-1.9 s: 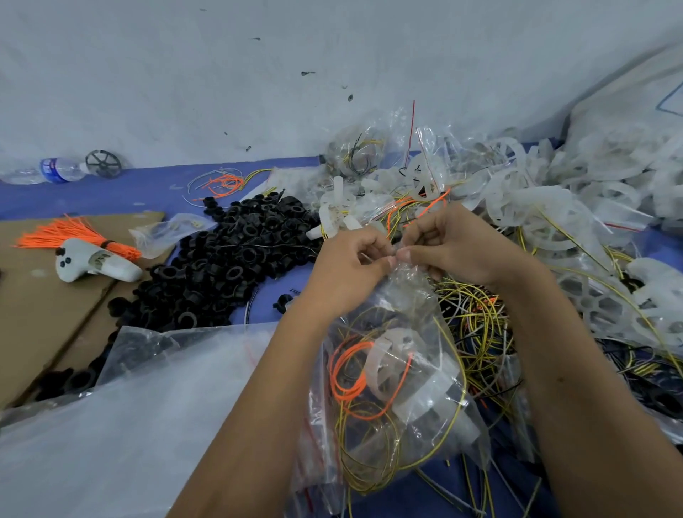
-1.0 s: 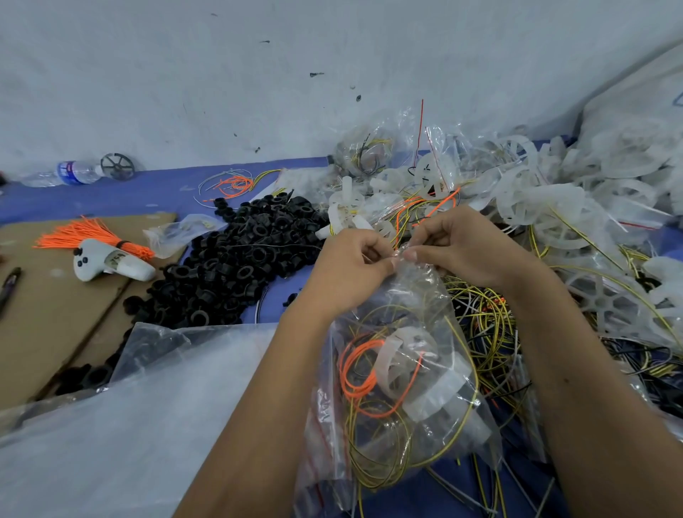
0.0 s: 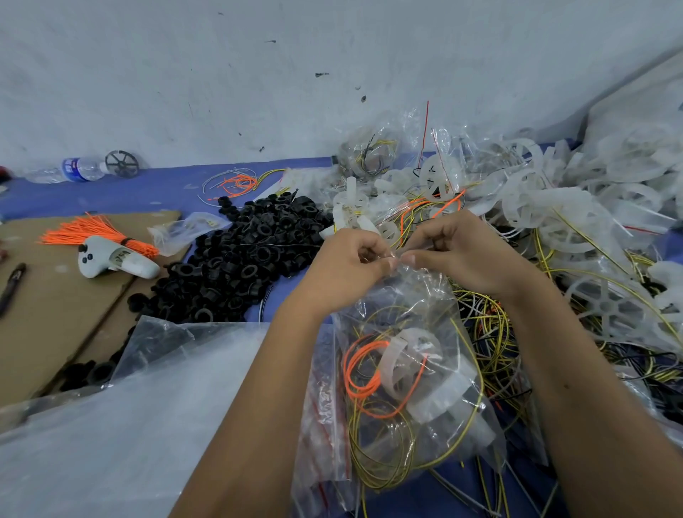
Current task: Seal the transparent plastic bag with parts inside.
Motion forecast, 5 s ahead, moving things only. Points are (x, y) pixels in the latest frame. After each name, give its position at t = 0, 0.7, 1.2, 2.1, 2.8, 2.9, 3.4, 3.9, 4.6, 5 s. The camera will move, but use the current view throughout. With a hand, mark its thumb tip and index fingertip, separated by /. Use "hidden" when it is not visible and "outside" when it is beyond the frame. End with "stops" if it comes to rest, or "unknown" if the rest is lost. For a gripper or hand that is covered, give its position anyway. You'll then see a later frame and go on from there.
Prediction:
left hand: (391, 262)/(391, 266) (377, 266)/(374, 275) (352, 267)/(343, 273) (341, 275)/(342, 271) (344, 274)/(343, 272) (342, 272)/(341, 271) (344, 269)/(341, 274) (345, 267)/(342, 272) (355, 274)/(349, 276) (353, 271)/(351, 271)
right hand: (403, 260)/(405, 260) (401, 261)/(401, 262) (408, 260)/(409, 262) (352, 270)/(354, 270) (351, 273)/(354, 273) (350, 273)/(352, 272) (368, 268)/(370, 267) (377, 268)/(380, 268) (367, 269)/(364, 268) (367, 267)/(367, 267)

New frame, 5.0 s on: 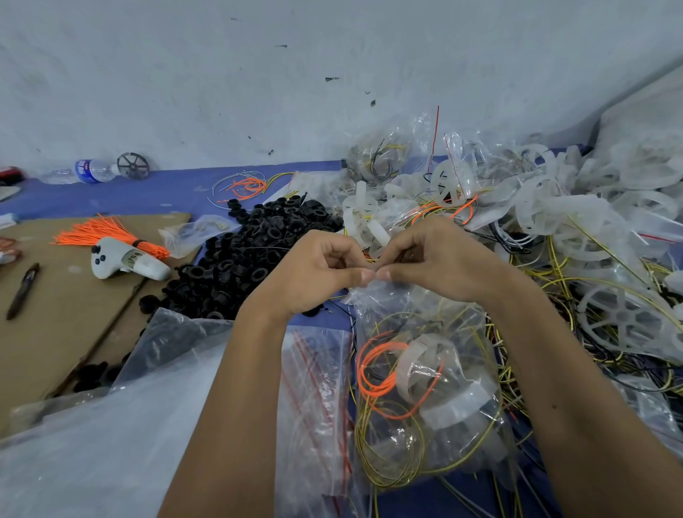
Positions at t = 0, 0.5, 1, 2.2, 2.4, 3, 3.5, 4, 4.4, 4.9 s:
left hand: (364, 277)/(363, 277) (370, 271)/(366, 274) (380, 278)/(375, 280) (395, 275)/(387, 274) (396, 263)/(395, 268) (381, 271)/(378, 275) (375, 274)/(370, 277) (377, 275)/(368, 283) (377, 275)/(372, 282) (385, 272)/(379, 275)
right hand: (379, 273)/(379, 273) (387, 273)/(390, 276) (392, 278)/(393, 278) (415, 261)/(415, 262) (407, 261)/(407, 257) (414, 255)/(416, 257) (417, 253)/(420, 253) (417, 259)/(417, 254) (408, 272)/(410, 271) (404, 275)/(402, 271)

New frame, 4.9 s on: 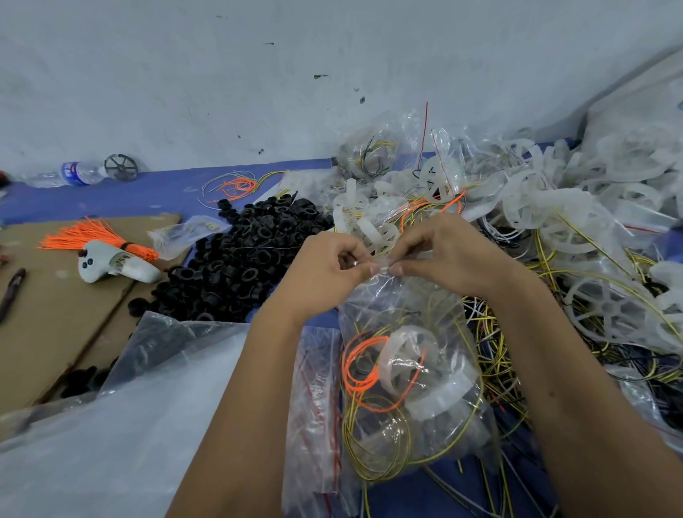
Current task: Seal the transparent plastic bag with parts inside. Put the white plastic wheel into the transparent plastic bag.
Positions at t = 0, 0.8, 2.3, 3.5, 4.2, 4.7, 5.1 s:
clear zip bag filled with parts: (416, 374) (417, 372) (397, 307) (375, 169) stops
clear zip bag with red strip: hidden hidden (305, 385) (304, 408) (344, 323) (335, 340) (333, 327)
left hand: (374, 269)/(368, 272) (373, 270)/(369, 273) (315, 213)/(342, 242) (262, 194)/(290, 213) (322, 276)/(310, 266) (348, 276)/(355, 290) (321, 268)/(316, 282)
right hand: (393, 272)/(391, 267) (389, 274)/(387, 272) (395, 267)/(396, 269) (308, 366)/(318, 350) (374, 287)/(377, 284) (342, 291)/(362, 297) (387, 274)/(388, 269)

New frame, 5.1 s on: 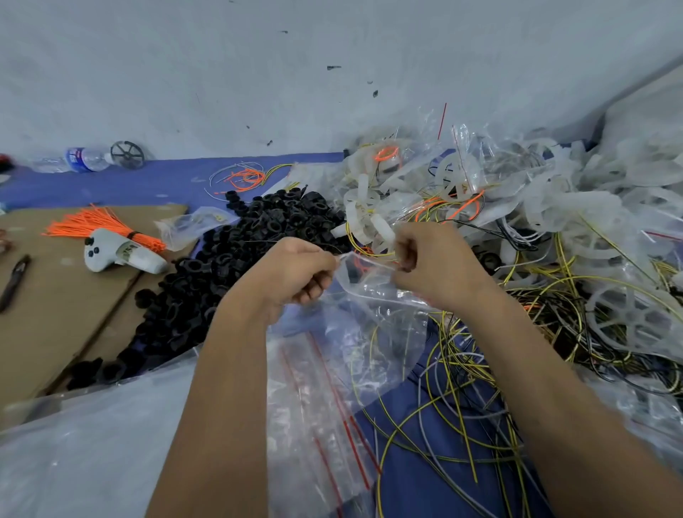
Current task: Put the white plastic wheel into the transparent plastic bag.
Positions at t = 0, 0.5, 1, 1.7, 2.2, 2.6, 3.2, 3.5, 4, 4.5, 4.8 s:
clear zip bag with red strip: (347, 326) (320, 323) (331, 318) (331, 315) (331, 316) (331, 321) (268, 279) (265, 274) (326, 328) (330, 334) (321, 326)
white plastic wheel: (383, 229) (383, 229) (383, 229) (415, 203) (444, 221) (374, 255) (331, 297) (281, 255) (246, 325) (258, 326) (246, 325)
white plastic wheel: (355, 221) (355, 221) (355, 221) (355, 221) (355, 221) (355, 221) (355, 221) (355, 221) (355, 221) (360, 231) (384, 214)
left hand: (335, 265)/(330, 279) (346, 249)/(340, 264) (365, 270)/(350, 277) (349, 260)/(346, 266) (346, 260)/(343, 266) (345, 239)/(339, 250) (381, 212)/(372, 225) (386, 206)/(376, 219) (356, 243)/(350, 254) (375, 272)/(367, 284) (347, 260)/(345, 272)
right hand: (402, 274)/(404, 269) (367, 326)/(365, 305) (388, 249)/(380, 251) (435, 182)/(432, 156) (445, 192)/(447, 181) (407, 242)/(403, 239) (366, 274)/(363, 267) (339, 274)/(347, 260) (357, 287)/(354, 291) (371, 245)/(355, 222) (392, 211)/(401, 212)

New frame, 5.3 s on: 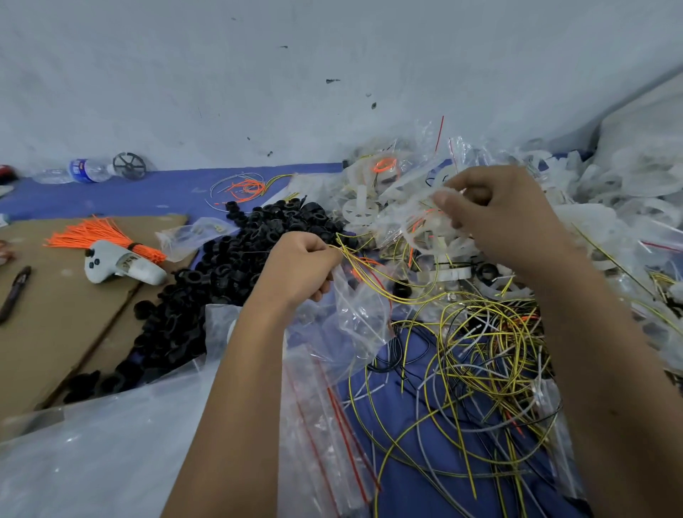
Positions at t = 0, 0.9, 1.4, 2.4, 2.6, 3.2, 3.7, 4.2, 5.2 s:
clear zip bag with red strip: (315, 336) (298, 328) (293, 329) (301, 349) (301, 349) (306, 348) (311, 340) (304, 309) (296, 331)
white plastic wheel: hidden hidden hidden (208, 352) (208, 352) (208, 351) (227, 336) (227, 317) (208, 344)
white plastic wheel: (411, 219) (293, 334) (290, 339) (295, 358) (294, 357) (294, 359) (302, 347) (254, 295) (276, 327)
left hand: (334, 256)/(331, 268) (334, 232)/(322, 247) (332, 233)/(322, 246) (327, 277)/(325, 284) (329, 276)/(326, 283) (351, 275)/(344, 290) (359, 242)/(354, 258) (373, 219)/(366, 237) (297, 269)/(289, 278)
right hand: (438, 191)/(439, 204) (336, 318)/(318, 303) (342, 316)/(322, 325) (338, 264)/(320, 254) (337, 258)/(323, 258) (375, 274)/(373, 259) (344, 312)/(352, 310) (331, 315)/(329, 318) (385, 343)/(384, 314)

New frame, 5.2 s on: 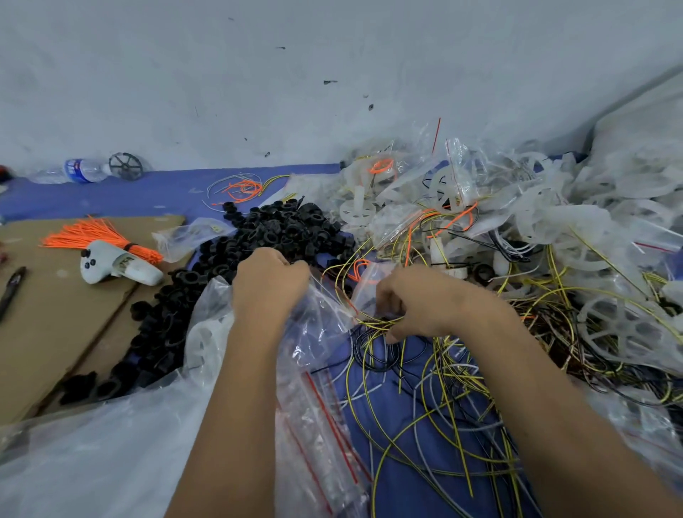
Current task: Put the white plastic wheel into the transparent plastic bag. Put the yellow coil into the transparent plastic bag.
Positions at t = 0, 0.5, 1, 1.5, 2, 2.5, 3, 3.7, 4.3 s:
clear zip bag with red strip: (293, 331) (299, 350) (309, 339) stops
white plastic wheel: (275, 327) (283, 339) (310, 336) stops
yellow wire coil: (347, 286) (374, 256) (392, 166) (398, 147) (363, 197) (359, 216) (363, 220) (439, 150) (374, 237)
left hand: (295, 269)/(286, 279) (343, 307)/(336, 312) (360, 177)/(363, 174) (371, 176)/(376, 233) (294, 186)/(299, 214) (349, 205)/(359, 237) (361, 217)/(374, 245) (424, 216)/(445, 289) (384, 246)/(399, 241)
right hand: (382, 343)/(382, 314) (405, 260)/(407, 278) (455, 137)/(438, 157) (463, 135)/(441, 166) (397, 210)/(397, 245) (389, 231)/(384, 244) (397, 220)/(390, 240) (467, 176)/(444, 177) (401, 232)/(391, 260)

